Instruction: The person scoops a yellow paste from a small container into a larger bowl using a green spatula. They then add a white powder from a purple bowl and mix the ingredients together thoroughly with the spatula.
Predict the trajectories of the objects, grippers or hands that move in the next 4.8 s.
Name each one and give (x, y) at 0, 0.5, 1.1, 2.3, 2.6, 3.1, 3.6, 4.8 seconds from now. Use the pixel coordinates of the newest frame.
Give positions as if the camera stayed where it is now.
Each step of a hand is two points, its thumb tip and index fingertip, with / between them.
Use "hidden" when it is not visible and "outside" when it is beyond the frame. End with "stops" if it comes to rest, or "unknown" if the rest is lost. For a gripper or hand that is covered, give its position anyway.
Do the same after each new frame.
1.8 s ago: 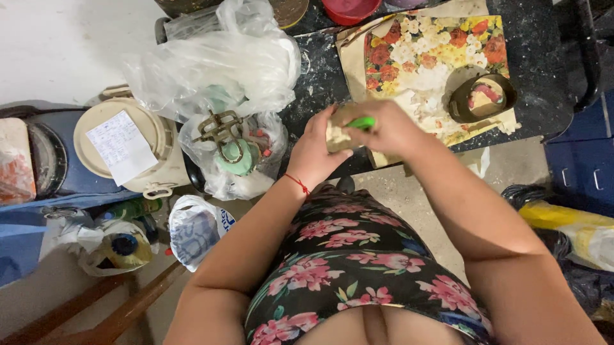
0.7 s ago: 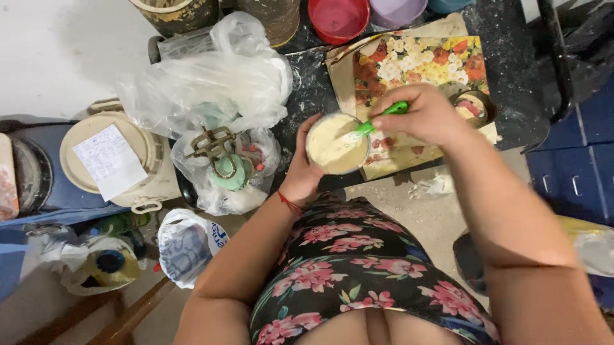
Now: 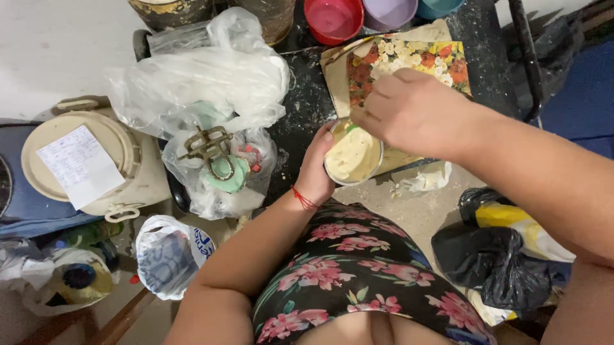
small metal cup of yellow paste: (352, 153) (340, 149) (339, 158) (428, 167) (419, 156) (410, 137) (397, 125) (448, 128)
green spatula: (351, 127) (361, 151) (348, 170) hidden hidden (464, 128) (464, 131) (462, 101)
left hand: (333, 135)/(343, 122) (317, 129)/(331, 112) (311, 137)/(328, 127) (404, 152)/(417, 142) (399, 142)/(407, 132) (388, 117)/(401, 110) (379, 98)/(389, 97) (438, 114)/(434, 97)
right hand: (372, 118)/(370, 116) (372, 152)/(386, 153) (365, 165)/(372, 173) (470, 151)/(478, 163) (473, 162)/(476, 175) (475, 129)/(472, 121) (490, 135)/(478, 129) (490, 94)/(488, 88)

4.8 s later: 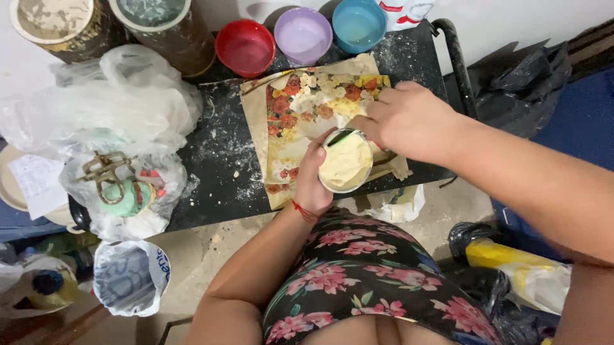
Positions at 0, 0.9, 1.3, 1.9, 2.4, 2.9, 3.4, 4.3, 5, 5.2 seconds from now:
small metal cup of yellow paste: (345, 161) (340, 153) (340, 153) (339, 151) (346, 152) (344, 150) (343, 148) (348, 149) (350, 146) (342, 144)
green spatula: (342, 135) (352, 139) (349, 139) (348, 162) (356, 140) (359, 141) (361, 143) (365, 158) (383, 148) (413, 152)
left hand: (326, 147)/(337, 128) (310, 134)/(330, 125) (311, 135)/(327, 126) (312, 134)/(327, 124) (317, 137)/(333, 127) (318, 135)/(333, 126) (318, 133)/(334, 123) (324, 131)/(336, 122) (322, 124)/(343, 120) (316, 125)/(338, 121)
right hand: (370, 129)/(365, 123) (364, 136)/(377, 142) (364, 135)/(370, 140) (365, 155)/(372, 163) (373, 136)/(381, 145) (372, 152)/(384, 164) (380, 140)/(386, 153) (385, 147)/(389, 157) (402, 154)/(393, 148) (431, 160)/(422, 148)

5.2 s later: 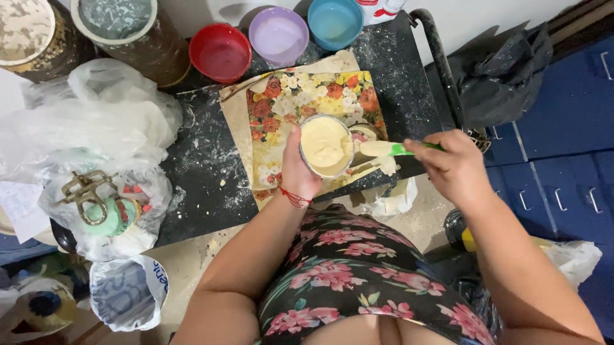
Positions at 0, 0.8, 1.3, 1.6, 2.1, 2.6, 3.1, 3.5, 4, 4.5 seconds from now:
small metal cup of yellow paste: (326, 146) (347, 163) (350, 160) (333, 148) (340, 151) (342, 148) (344, 152) stops
green spatula: (398, 149) (339, 154) (340, 135) (356, 146) (357, 143) (352, 159) (355, 162) (357, 139) stops
left hand: (298, 128)/(321, 122) (312, 131)/(344, 128) (322, 142)/(342, 133) (311, 133)/(311, 131) (313, 139)/(324, 122) (316, 137)/(325, 118) (320, 140)/(330, 123) (323, 142)/(331, 127) (325, 141)/(337, 125) (324, 141)/(337, 123)
right hand: (417, 155)/(406, 145) (366, 143)/(361, 140) (367, 121)/(356, 121) (380, 160)/(388, 163) (370, 144)/(382, 149) (375, 152)/(375, 158) (380, 153)/(384, 164) (381, 143)/(386, 158) stops

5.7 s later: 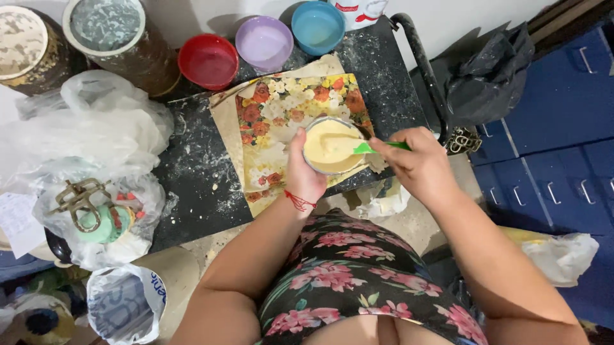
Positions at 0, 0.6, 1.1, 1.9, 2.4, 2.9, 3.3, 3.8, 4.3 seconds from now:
small metal cup of yellow paste: (334, 146) (326, 144) (345, 160) (332, 145) (328, 144) (332, 140) (295, 138) (305, 138) (320, 134)
green spatula: (365, 148) (361, 151) (335, 131) (345, 159) (350, 149) (357, 138) (369, 138) (369, 142) (341, 144)
left hand: (302, 131)/(319, 123) (300, 129)/(314, 122) (319, 143)/(334, 130) (311, 133)/(309, 117) (304, 131)/(311, 116) (302, 126)/(318, 114) (263, 131)/(278, 121) (268, 130)/(288, 119) (297, 118)/(297, 111)
right hand: (385, 152)/(376, 148) (393, 155)/(389, 162) (354, 116)/(350, 117) (350, 164)/(365, 165) (363, 152)/(371, 149) (365, 139)/(367, 148) (376, 143)/(379, 144) (385, 151)/(382, 141) (352, 146)/(361, 145)

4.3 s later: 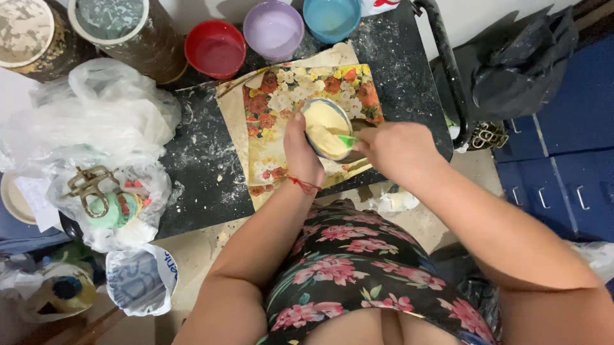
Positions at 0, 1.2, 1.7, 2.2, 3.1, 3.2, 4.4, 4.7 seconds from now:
small metal cup of yellow paste: (326, 128) (319, 134) (325, 142) (293, 147) (333, 135) (331, 133) (314, 126) (328, 132)
green spatula: (347, 141) (384, 133) (342, 134) (385, 115) (345, 116) (343, 123) (374, 136) (375, 129)
left hand: (302, 112)/(304, 103) (288, 116)/(299, 106) (297, 123)/(317, 111) (263, 133)/(285, 124) (309, 117)/(317, 105) (308, 117)/(315, 106) (274, 114)/(299, 105) (298, 113)/(316, 105)
right hand: (358, 145)/(368, 143) (399, 144)/(393, 134) (370, 128)/(356, 125) (413, 133)/(407, 121) (365, 116)/(368, 121) (365, 124)/(370, 130) (389, 145)/(388, 136) (385, 135)/(385, 126)

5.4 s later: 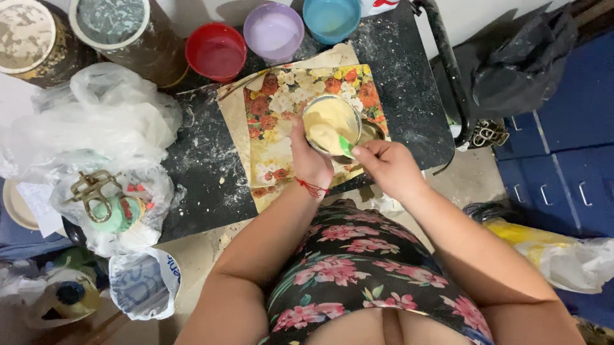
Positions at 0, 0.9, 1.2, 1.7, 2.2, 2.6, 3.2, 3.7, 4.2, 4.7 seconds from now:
small metal cup of yellow paste: (331, 126) (332, 136) (338, 136) (332, 125) (302, 126) (322, 129) (339, 136) (336, 126) (298, 122) (308, 129)
green spatula: (345, 146) (357, 136) (356, 124) (348, 153) (372, 137) (381, 132) (353, 119) (345, 160) (367, 135) (371, 143)
left hand: (295, 118)/(313, 103) (305, 118)/(318, 106) (320, 123)/(321, 109) (300, 120)/(308, 105) (266, 124)/(283, 111) (293, 118)/(305, 105) (326, 127)/(329, 107) (300, 123)/(316, 102) (256, 121)/(274, 103) (272, 121)/(286, 105)
right hand: (354, 149)/(359, 168) (377, 140)/(371, 127) (377, 133)/(366, 125) (358, 158)/(358, 169) (384, 145)/(385, 137) (393, 143)/(392, 131) (378, 132)/(369, 126) (355, 164)/(349, 161) (383, 142)/(385, 137) (390, 144)/(383, 139)

